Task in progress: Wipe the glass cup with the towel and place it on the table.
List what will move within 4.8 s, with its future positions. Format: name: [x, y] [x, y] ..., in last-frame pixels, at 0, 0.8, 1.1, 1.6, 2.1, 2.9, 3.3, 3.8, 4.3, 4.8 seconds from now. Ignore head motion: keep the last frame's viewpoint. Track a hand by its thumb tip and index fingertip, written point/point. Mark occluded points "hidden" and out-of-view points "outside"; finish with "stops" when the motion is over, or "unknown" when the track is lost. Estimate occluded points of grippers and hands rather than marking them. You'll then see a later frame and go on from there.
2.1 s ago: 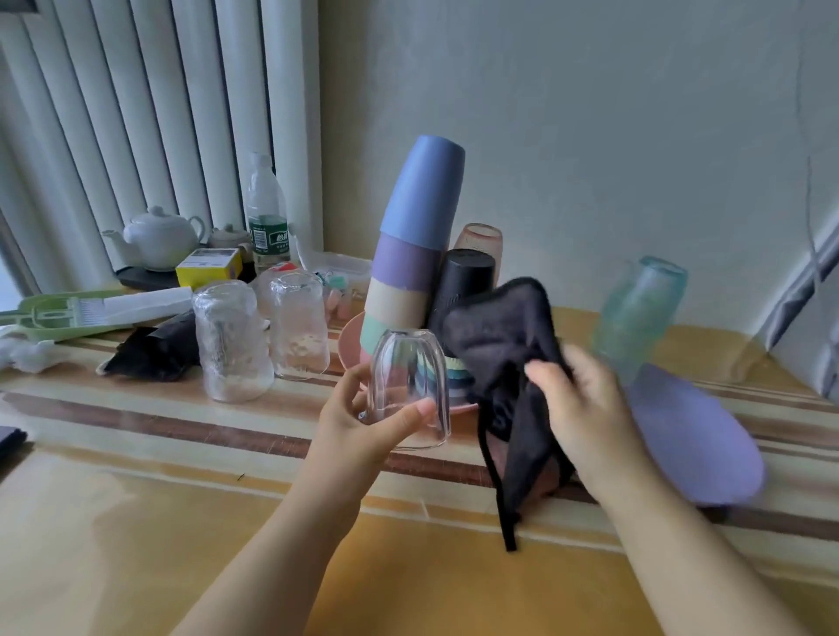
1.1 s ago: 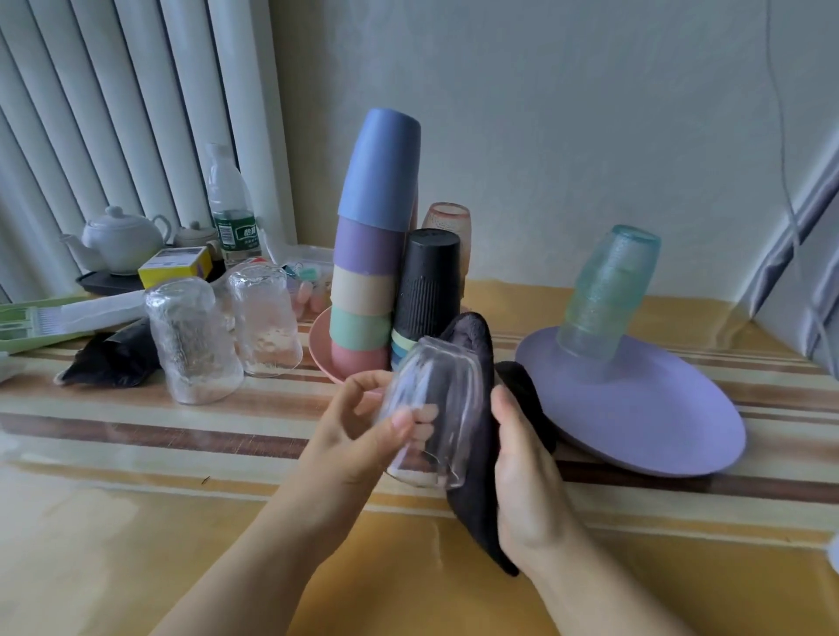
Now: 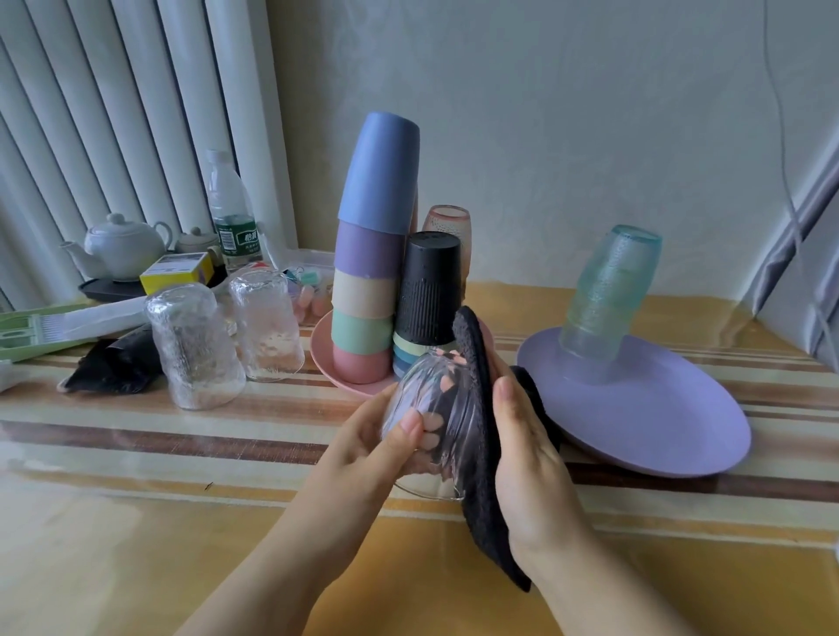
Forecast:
clear faceted glass cup: [430, 422] [390, 399] [435, 454] [413, 419] [395, 409] [353, 408] [270, 397] [276, 382] stops
black and pink towel: [482, 446] [490, 420] [473, 446] [469, 492] [495, 445] [465, 454] [468, 478] [474, 471] [502, 506] [493, 499]
left hand: [425, 423]/[433, 394] [419, 415]/[414, 363] [458, 463]/[470, 418] [401, 401]/[438, 391] [428, 423]/[424, 391] [397, 410]/[347, 379] [307, 391]/[246, 382] [310, 382]/[248, 371] [453, 441]/[460, 435] [449, 445]/[455, 441]
right hand: [493, 382]/[460, 345] [420, 433]/[430, 353] [469, 389]/[445, 350] [469, 410]/[421, 379] [416, 426]/[427, 354] [413, 458]/[386, 421] [418, 459]/[411, 437] [418, 452]/[406, 426] [445, 442]/[431, 421] [445, 447]/[450, 436]

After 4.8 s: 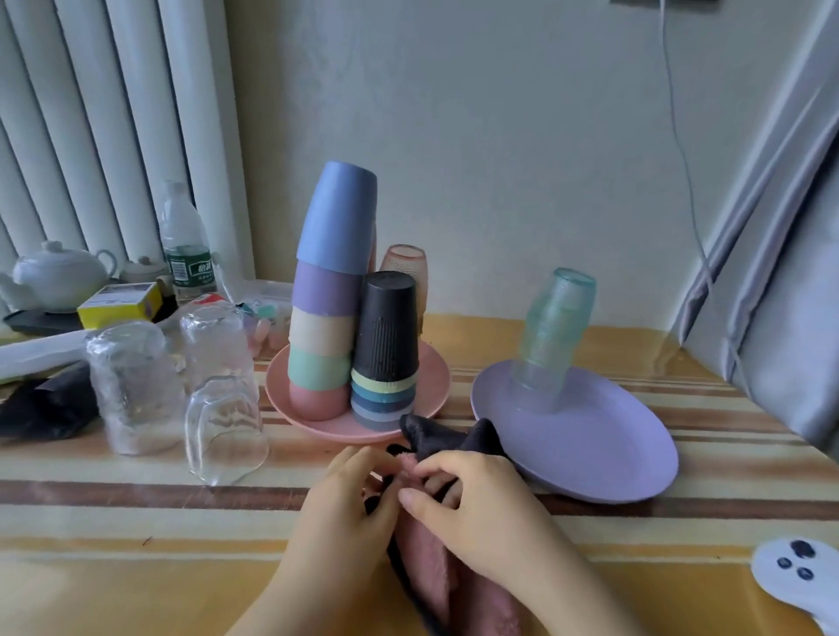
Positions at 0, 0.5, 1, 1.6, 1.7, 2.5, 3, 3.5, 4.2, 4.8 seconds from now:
black and pink towel: [446, 538] [450, 531] [457, 517] [432, 563] [432, 563] [444, 497] [408, 482] [427, 527] [419, 532] [419, 523]
blue textured glass cup: [566, 302] [566, 302] [576, 279] [372, 436] [366, 436] [358, 434] [370, 428] [392, 444] [389, 454] [396, 449]
left hand: [404, 482]/[409, 479] [396, 476]/[409, 480] [410, 476]/[417, 474] [396, 476]/[392, 422] [380, 458]/[383, 422] [373, 450]/[364, 415] [383, 460]/[400, 424] [382, 476]/[395, 421] [388, 454]/[403, 423] [352, 422]/[363, 434]
right hand: [400, 487]/[405, 474] [540, 310]/[621, 294] [541, 295]/[577, 276] [359, 450]/[353, 423] [383, 425]/[372, 406] [455, 415]/[444, 426] [408, 451]/[403, 381] [428, 431]/[387, 404] [414, 439]/[426, 374] [446, 433]/[441, 395]

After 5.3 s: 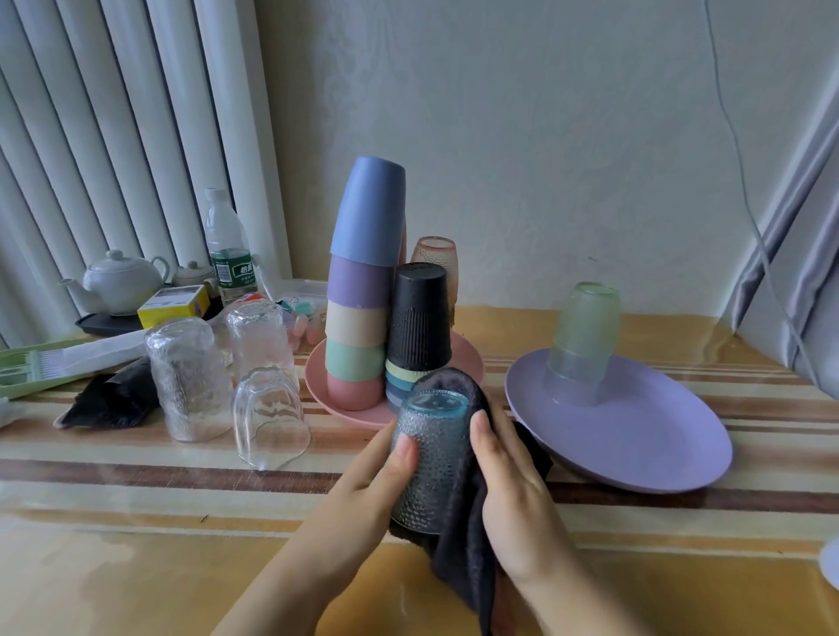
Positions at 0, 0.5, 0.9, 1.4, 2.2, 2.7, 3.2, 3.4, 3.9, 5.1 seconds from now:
black and pink towel: [465, 505] [449, 515] [445, 534] [448, 548] [477, 544] [429, 547] [452, 552] [452, 565] [439, 566] [537, 504]
blue textured glass cup: [431, 456] [423, 438] [414, 441] [407, 447] [429, 475] [406, 427] [392, 438] [380, 429] [203, 433] [185, 448]
left hand: [421, 435]/[444, 410] [385, 413]/[408, 423] [420, 424]/[437, 434] [372, 391]/[413, 405] [443, 471]/[457, 460] [399, 420]/[406, 407] [423, 465]/[385, 420] [397, 464]/[362, 403] [210, 464]/[158, 420] [593, 347]/[541, 307]
right hand: [469, 405]/[445, 384] [458, 422]/[448, 386] [434, 431]/[427, 384] [455, 432]/[432, 403] [458, 412]/[434, 427] [435, 422]/[418, 397] [429, 454]/[415, 420] [437, 476]/[408, 427] [432, 484]/[386, 446] [589, 435]/[553, 410]

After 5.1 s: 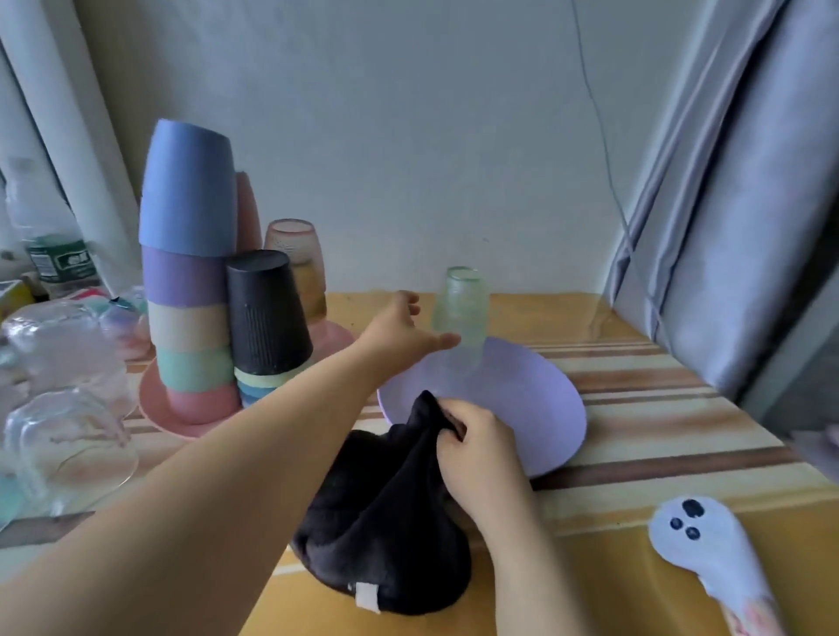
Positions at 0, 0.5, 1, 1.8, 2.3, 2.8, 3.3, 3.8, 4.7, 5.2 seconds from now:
black and pink towel: [387, 511] [393, 510] [383, 510] [230, 577] [261, 553] [274, 558] [259, 567] [267, 580] [267, 577] [259, 580]
green textured glass cup: [461, 300] [457, 306] [436, 261] [201, 471] [220, 439] [234, 455] [245, 446] [221, 464] [232, 491] [237, 463]
left hand: [461, 334]/[416, 294] [473, 343]/[439, 307] [451, 303]/[419, 264] [274, 491]/[276, 429] [214, 509]/[239, 421] [214, 518]/[285, 438] [210, 456]/[250, 418] [179, 435]/[260, 427] [217, 470]/[284, 449] [191, 450]/[231, 453]
right hand: [448, 429]/[415, 406] [453, 432]/[420, 418] [453, 428]/[419, 411] [216, 453]/[222, 382] [267, 428]/[273, 379] [290, 420]/[297, 365] [297, 428]/[305, 362] [260, 433]/[261, 404] [306, 419]/[285, 402] [301, 420]/[287, 385]

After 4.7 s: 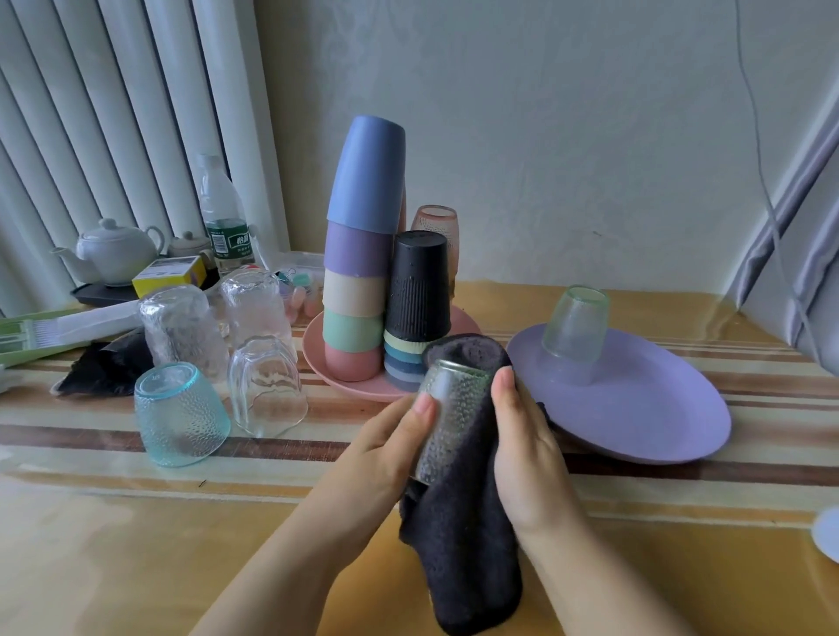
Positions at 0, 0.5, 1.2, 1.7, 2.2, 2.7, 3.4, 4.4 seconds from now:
black and pink towel: [465, 498] [455, 502] [444, 512] stops
green textured glass cup: [448, 420] [441, 400] [410, 387] [417, 388] [421, 391] [416, 390] [427, 389] [415, 387]
left hand: [431, 402]/[468, 397] [406, 385]/[414, 398] [378, 354]/[409, 369] [436, 387]/[431, 371] [407, 377]/[412, 373] [438, 398]/[431, 378] [416, 379]/[406, 358] [390, 377]/[415, 373]
right hand: [498, 371]/[468, 357] [492, 371]/[465, 344] [465, 391]/[428, 367] [456, 391]/[440, 351] [474, 388]/[430, 363] [442, 399]/[435, 355] [473, 388]/[448, 365] [462, 390]/[431, 361]

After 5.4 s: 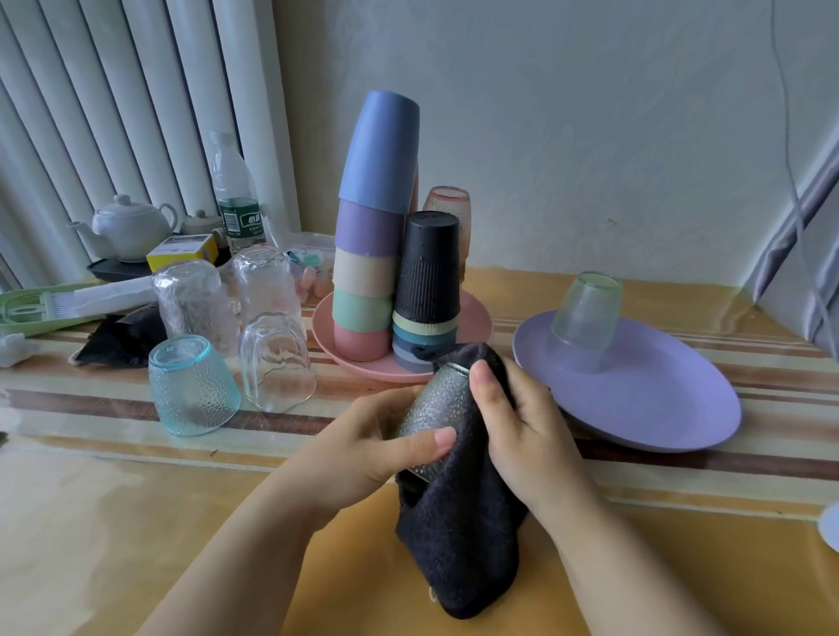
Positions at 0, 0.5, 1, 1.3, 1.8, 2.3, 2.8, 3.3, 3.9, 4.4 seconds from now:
black and pink towel: [465, 496] [459, 488] [444, 508] [457, 517] [461, 508] [451, 483] [521, 437] [536, 443] [521, 442] [482, 450]
green textured glass cup: [435, 420] [417, 395] [321, 378] [135, 318] [186, 351] [195, 362] stops
green textured glass cup: [589, 311] [589, 311] [589, 311] [589, 311] [589, 311] [589, 311] [589, 311] [591, 306] [572, 260] [439, 336]
left hand: [458, 437]/[464, 404] [439, 410]/[415, 372] [342, 409]/[302, 348] [174, 343]/[118, 304] [211, 359]/[177, 332] [218, 376]/[185, 353] [567, 321]/[536, 291] [616, 343]/[578, 302] [590, 287]/[544, 254] [457, 369]/[433, 340]
right hand: [466, 362]/[449, 383] [456, 374]/[445, 377] [425, 424]/[403, 377] [387, 464]/[338, 438] [389, 467]/[336, 447] [451, 410]/[412, 375] [608, 400]/[569, 370] [607, 397]/[567, 365] [604, 397]/[568, 364] [471, 365]/[468, 313]

